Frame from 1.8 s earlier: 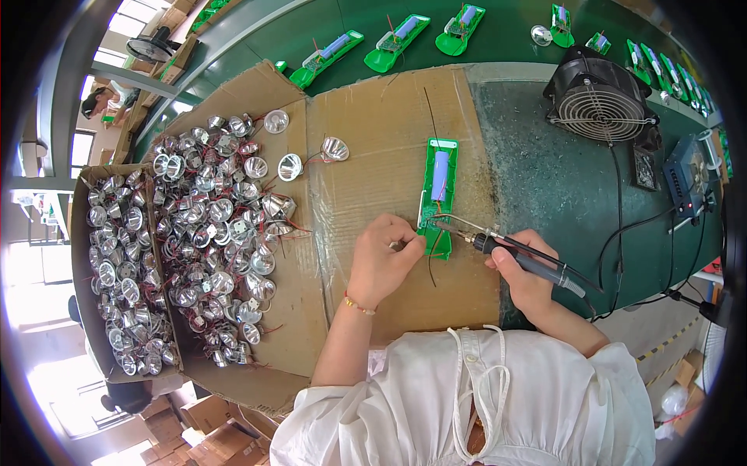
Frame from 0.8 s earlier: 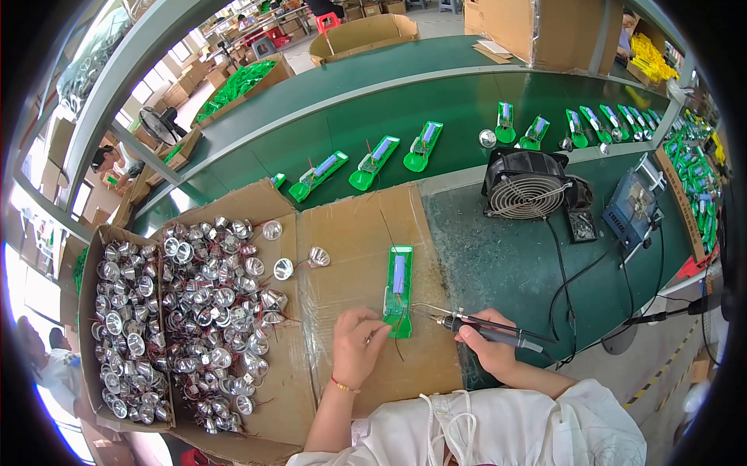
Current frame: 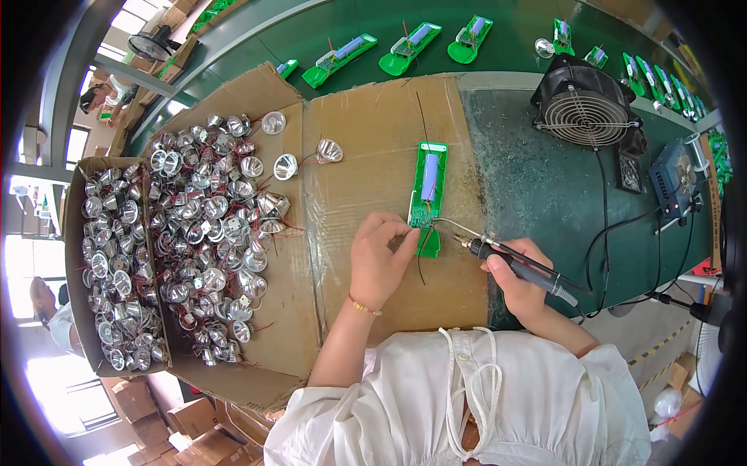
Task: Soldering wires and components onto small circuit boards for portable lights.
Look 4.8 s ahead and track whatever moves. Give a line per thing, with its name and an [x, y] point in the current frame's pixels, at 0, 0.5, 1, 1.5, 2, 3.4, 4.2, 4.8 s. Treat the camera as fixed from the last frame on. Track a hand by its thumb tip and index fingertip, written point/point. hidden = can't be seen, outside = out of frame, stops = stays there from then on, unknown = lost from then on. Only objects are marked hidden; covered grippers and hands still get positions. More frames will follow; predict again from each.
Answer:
soldering iron: [514, 262] [517, 259] [534, 256] [553, 238] [539, 237] [545, 233] [563, 235] [539, 252]
green light housing with battery: [427, 198] [427, 198] [427, 198] [441, 172] [497, 24] [557, 41] stops
green light housing with battery: [410, 48] [410, 48] [410, 48] [410, 48] [410, 48] [368, 129] [369, 176] [369, 176]
silver LED reflector with wires: hidden hidden hidden [427, 246] [519, 54] [539, 55] stops
silver LED reflector with wires: [329, 151] [329, 151] [329, 151] [329, 151] [329, 151] [329, 151] [329, 151] [299, 230]
left hand: [413, 231]/[409, 230] [413, 230]/[408, 229] [412, 227]/[408, 228] [412, 197]/[407, 201] [497, 49]/[491, 51] [368, 176]/[362, 176] [315, 213]/[301, 207] [320, 213]/[315, 205]
right hand: [491, 256]/[496, 250] [498, 251]/[502, 244] [518, 251]/[522, 244] [539, 228]/[544, 222] [522, 230]/[529, 223] [529, 221]/[532, 218] [545, 222]/[547, 217] [518, 243]/[523, 234]

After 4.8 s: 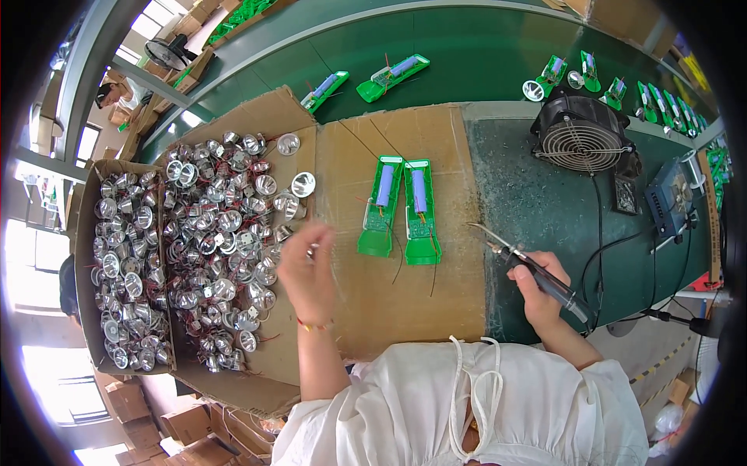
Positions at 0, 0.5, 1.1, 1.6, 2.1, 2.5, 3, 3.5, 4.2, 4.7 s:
soldering iron: [537, 274] [506, 272] [504, 268] [496, 278] [509, 272] [523, 268] [527, 267] [520, 270] [502, 266] [500, 263]
green light housing with battery: [381, 205] [381, 205] [381, 205] [381, 205] [381, 205] [381, 205] [340, 199] stops
silver LED reflector with wires: [313, 249] [392, 262] hidden hidden hidden [404, 275] stops
left hand: [333, 234]/[328, 226] [410, 245]/[406, 244] [414, 244]/[408, 246] [409, 249]/[402, 251] [410, 245]/[404, 248] [403, 239]/[394, 238] [330, 224]/[322, 218] [401, 251]/[392, 254] [410, 244]/[404, 251] [412, 245]/[405, 253]
right hand: [517, 266]/[521, 258] [484, 267]/[489, 259] [483, 261]/[487, 256] [471, 270]/[477, 268] [487, 263]/[490, 259] [502, 258]/[507, 254] [507, 256]/[510, 254] [498, 260]/[502, 257] [477, 262]/[484, 256] [474, 256]/[478, 253]

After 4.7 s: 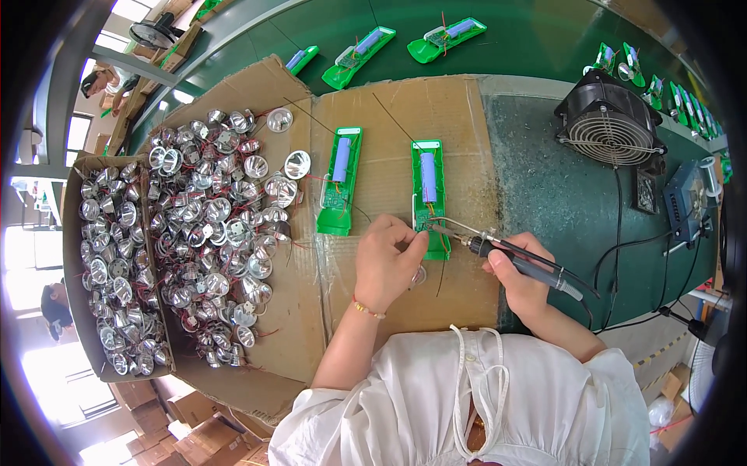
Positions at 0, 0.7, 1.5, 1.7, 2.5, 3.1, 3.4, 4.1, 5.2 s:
soldering iron: [519, 261] [526, 267] [543, 268] [557, 271] [556, 263] [560, 260] [574, 252] [574, 264] [534, 286]
green light housing with battery: [430, 198] [430, 198] [430, 198] [430, 198] [535, 56] [561, 52] stops
green light housing with battery: [446, 38] [446, 38] [446, 38] [446, 38] [446, 38] [457, 84] [439, 215] stops
silver LED reflector with wires: [418, 275] [407, 271] [412, 275] [413, 276] [514, 94] [528, 65] stops
left hand: [423, 234]/[415, 241] [424, 249]/[420, 233] [424, 249]/[422, 233] [417, 234]/[401, 234] [523, 66]/[493, 64] [447, 124]/[429, 87] [390, 217]/[341, 185] [251, 188]/[252, 188] [431, 254]/[424, 256]
right hand: [492, 251]/[496, 248] [500, 258]/[505, 252] [524, 255]/[526, 251] [540, 257]/[542, 253] [539, 254]/[545, 252] [544, 248]/[547, 245] [561, 239]/[562, 238] [559, 249]/[560, 245] [517, 271]/[518, 269]

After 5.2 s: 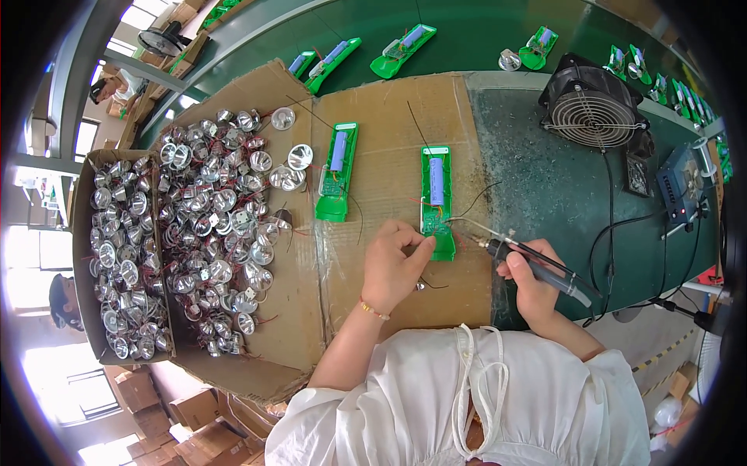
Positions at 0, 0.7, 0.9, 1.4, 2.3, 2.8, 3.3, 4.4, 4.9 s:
soldering iron: [531, 267] [536, 273] [527, 270] [521, 262] [562, 259] [560, 250] [567, 244] [570, 250] [556, 260]
green light housing with battery: [336, 171] [336, 171] [336, 171] [336, 171] [336, 171] [371, 174] [410, 179] [434, 199] [434, 199]
silver LED reflector with wires: [418, 285] [423, 282] [424, 281] [424, 281] [432, 278] [516, 53] stops
silver LED reflector with wires: [293, 179] [293, 179] [293, 179] [293, 179] [293, 179] [293, 179] [293, 179] hidden [384, 235]
left hand: [429, 240]/[422, 243] [432, 272]/[424, 269] [428, 242]/[419, 246] [429, 239]/[421, 247] [424, 237]/[417, 238] [426, 76]/[408, 52] [415, 206]/[408, 174] [331, 156]/[313, 137] [381, 199]/[380, 200]
right hand: [512, 252]/[514, 251] [518, 260]/[520, 256] [503, 262]/[510, 256] [496, 251]/[502, 249] [542, 246]/[545, 245] [540, 236]/[545, 235] [552, 228]/[552, 229] [552, 233]/[553, 232] [531, 248]/[536, 241]

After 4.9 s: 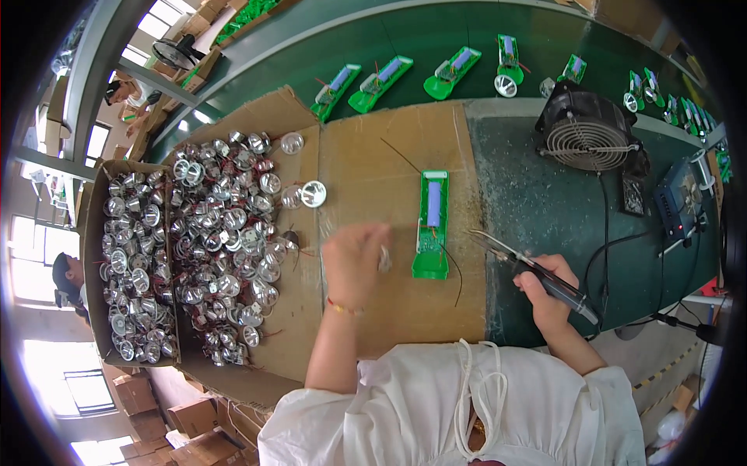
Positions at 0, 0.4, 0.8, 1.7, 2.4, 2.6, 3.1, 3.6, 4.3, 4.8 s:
soldering iron: [549, 282] [517, 284] [512, 281] [520, 282] [526, 284] [527, 287] [522, 285] [515, 289] [523, 282] [545, 263]
green light housing with battery: [432, 224] [432, 224] [432, 224] [432, 224] [432, 224] [432, 224] [432, 224] [432, 224] [432, 224] [448, 123]
silver LED reflector with wires: [383, 259] hidden hidden hidden hidden hidden hidden hidden hidden [428, 190]
left hand: [381, 224]/[381, 225] [419, 256]/[415, 260] [421, 254]/[414, 260] [420, 262]/[412, 262] [430, 271]/[425, 267] [429, 269]/[422, 268] [424, 254]/[419, 255] [426, 255]/[419, 258] [419, 258]/[411, 259] [425, 157]/[422, 165]
right hand: [524, 271]/[530, 264] [489, 277]/[497, 270] [484, 275]/[491, 270] [497, 272]/[501, 268] [503, 275]/[509, 273] [502, 278]/[507, 275] [496, 275]/[504, 269] [488, 280]/[496, 277] [500, 274]/[507, 269] [525, 254]/[531, 251]

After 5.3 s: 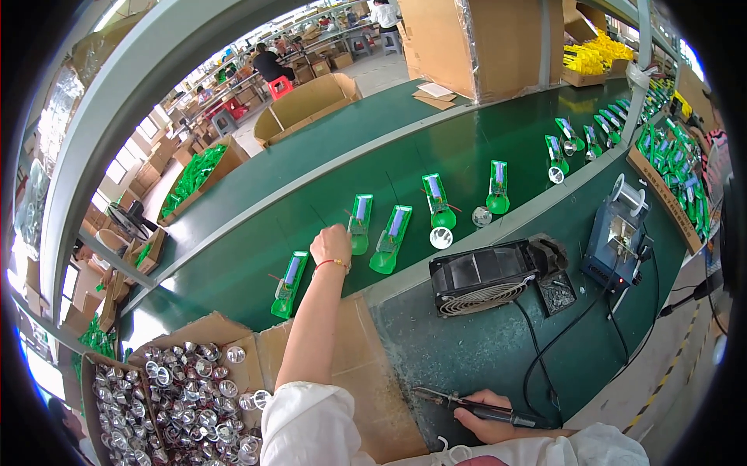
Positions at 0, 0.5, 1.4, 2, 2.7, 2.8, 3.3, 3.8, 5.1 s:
soldering iron: [481, 410] [482, 405] [489, 393] [494, 394] [493, 411] [482, 422] [446, 441] [452, 436] [452, 430]
green light housing with battery: [391, 238] [389, 247] [356, 415] stops
silver LED reflector with wires: [349, 335] [350, 279] stops
silver LED reflector with wires: [263, 400] [263, 400] [293, 422] [313, 436] [289, 432] stops
silver LED reflector with wires: [247, 401] [247, 401] [247, 401] [286, 435] [334, 457] [342, 460] [339, 460] hidden hidden
left hand: [350, 232]/[344, 232] [390, 268]/[391, 241] [314, 418]/[304, 410] [306, 430]/[303, 424] [340, 433]/[337, 427] [343, 435]/[343, 432] [360, 440]/[358, 442] [360, 440]/[360, 439] [360, 431]/[359, 437]
right hand: [454, 411]/[465, 403] [457, 406]/[466, 399] [466, 390]/[472, 387] [468, 392]/[473, 388] [469, 408]/[474, 401] [459, 422]/[465, 413] [420, 442]/[428, 434] [426, 437]/[434, 428] [428, 429]/[433, 422]

